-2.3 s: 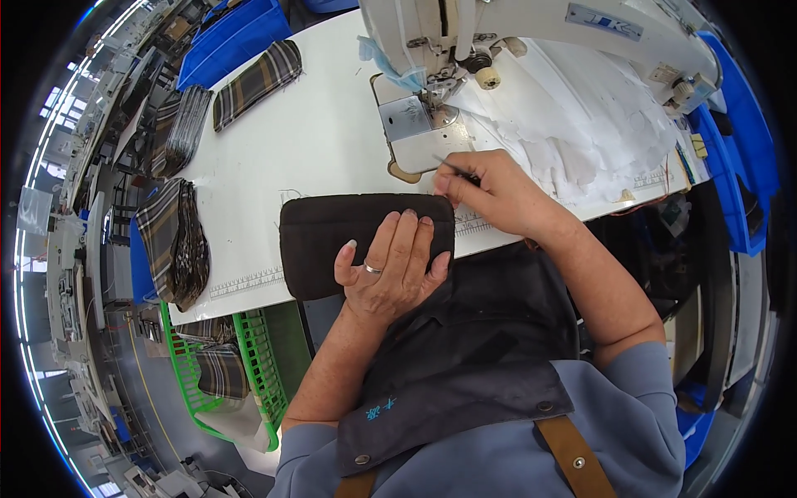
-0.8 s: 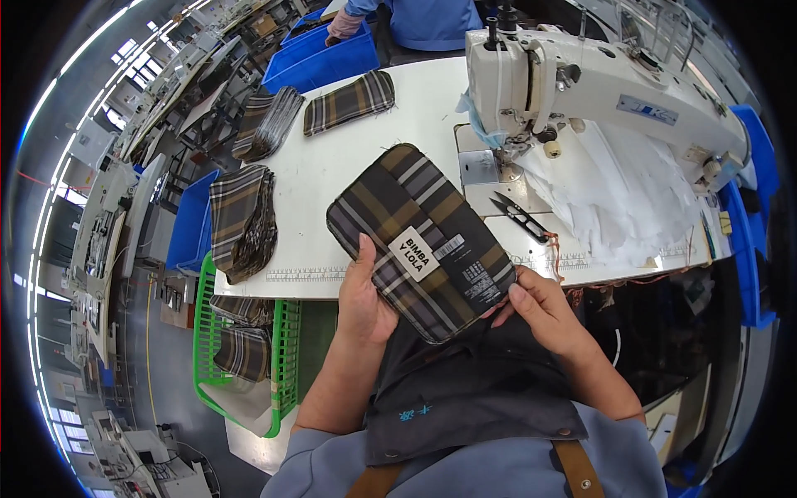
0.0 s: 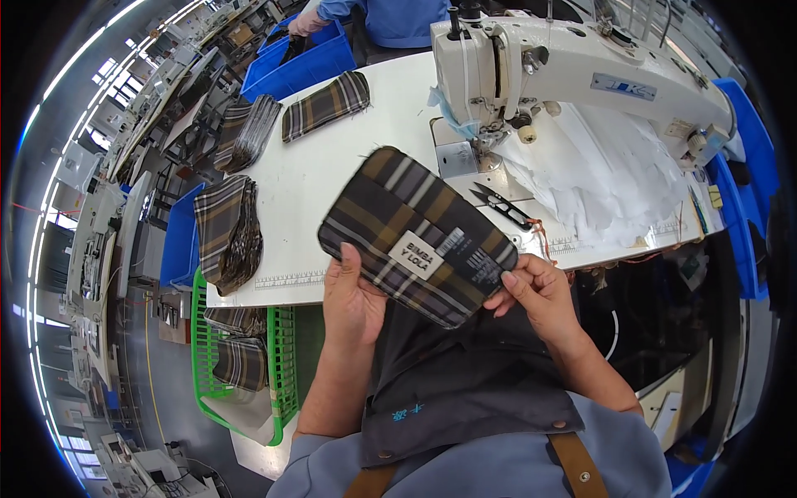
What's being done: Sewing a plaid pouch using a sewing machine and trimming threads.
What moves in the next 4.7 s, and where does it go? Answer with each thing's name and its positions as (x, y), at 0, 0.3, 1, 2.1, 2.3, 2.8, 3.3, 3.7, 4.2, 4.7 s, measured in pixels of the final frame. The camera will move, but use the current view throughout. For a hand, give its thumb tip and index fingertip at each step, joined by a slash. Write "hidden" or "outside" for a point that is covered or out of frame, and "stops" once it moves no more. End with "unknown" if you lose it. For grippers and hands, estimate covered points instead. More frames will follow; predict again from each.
plaid pouch with black back: (417, 237) (394, 229) (405, 226) (413, 220) (408, 213) (381, 307) (385, 311) (383, 312) (381, 315) (389, 300)
left hand: (336, 245)/(362, 222) (306, 240)/(335, 208) (309, 232)/(344, 200) (387, 280)/(378, 232) (382, 277)/(378, 240) (329, 247)/(340, 214) (374, 249)/(354, 215) (369, 246)/(354, 216) (343, 229)/(359, 213) (326, 234)/(371, 220)
right hand: (505, 275)/(495, 271) (490, 282)/(478, 267) (491, 269)/(487, 270) (505, 218)/(498, 204) (508, 225)/(502, 209) (472, 337)/(464, 330) (475, 326)/(465, 318) (478, 323)/(466, 319) (478, 328)/(463, 322) (490, 299)/(488, 285)

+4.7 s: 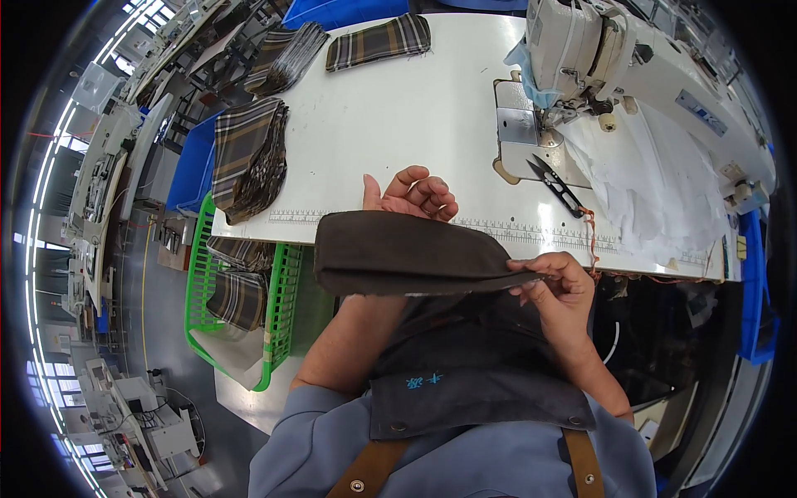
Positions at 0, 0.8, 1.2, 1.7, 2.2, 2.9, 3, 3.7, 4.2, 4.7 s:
plaid pouch with black back: (421, 258) (455, 190) (456, 182) stops
left hand: (363, 173)/(418, 167) (367, 181)/(419, 158) (387, 183)/(427, 162) (452, 246)/(456, 212) (452, 246)/(454, 213) (453, 244)/(451, 201) (454, 242)/(451, 201) (452, 243)/(447, 202) stops
right hand: (526, 280)/(528, 265) (549, 236)/(549, 209) (506, 263)/(497, 254) (521, 256)/(520, 242) (524, 251)/(526, 225) (525, 250)/(529, 220) (524, 251)/(527, 219) (521, 256)/(536, 204) (521, 256)/(533, 209) (524, 255)/(531, 212)

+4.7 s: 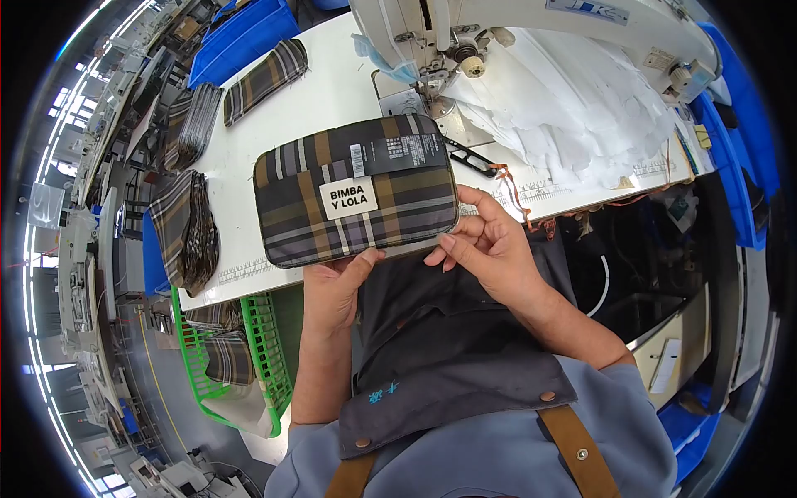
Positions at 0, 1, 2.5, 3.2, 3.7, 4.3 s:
plaid pouch with black back: (355, 189) (379, 171) (388, 233) (387, 281) (382, 287) (398, 245)
left hand: (369, 253)/(350, 214) (338, 234)/(314, 197) (330, 239)/(321, 230) (325, 249)/(310, 255) (322, 242)/(311, 247) (396, 271)/(393, 235)
right hand: (444, 238)/(441, 191) (469, 229)/(475, 181) (472, 228)/(474, 220) (477, 223)/(469, 208) (443, 260)/(434, 222) (445, 268)/(458, 194)

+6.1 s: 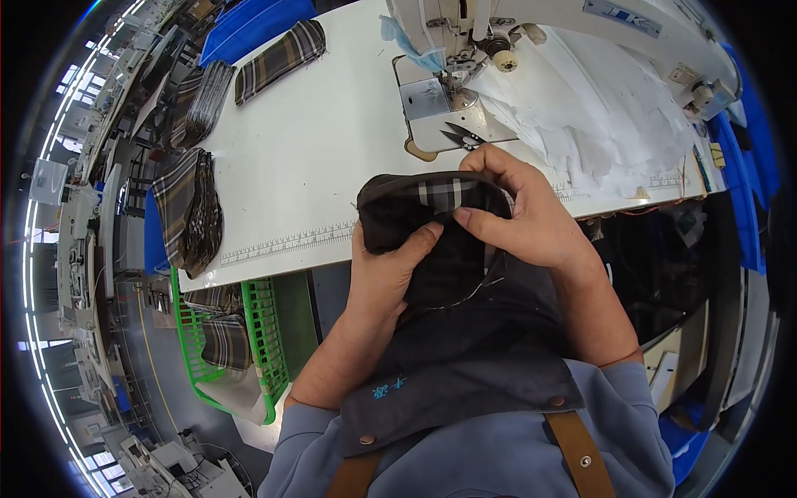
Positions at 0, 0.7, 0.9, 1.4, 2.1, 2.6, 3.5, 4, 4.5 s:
plaid pouch with black back: (436, 230) (443, 223) (444, 226) (442, 227) (421, 243) (389, 247) (443, 256) (449, 255) (460, 277)
left hand: (439, 228)/(417, 191) (439, 226)/(405, 193) (443, 226)/(409, 195) (447, 229)/(412, 196) (431, 235)/(417, 205) (388, 229)/(388, 191) (383, 220)/(388, 213) (390, 216)/(399, 216) (404, 222)/(409, 234)
right hand: (463, 215)/(469, 191) (472, 182)/(492, 182) (475, 183)/(496, 184) (476, 191)/(492, 182) (456, 249)/(449, 219) (470, 235)/(467, 198) (491, 243)/(497, 243) (488, 239)/(493, 235) (472, 253)/(482, 250)

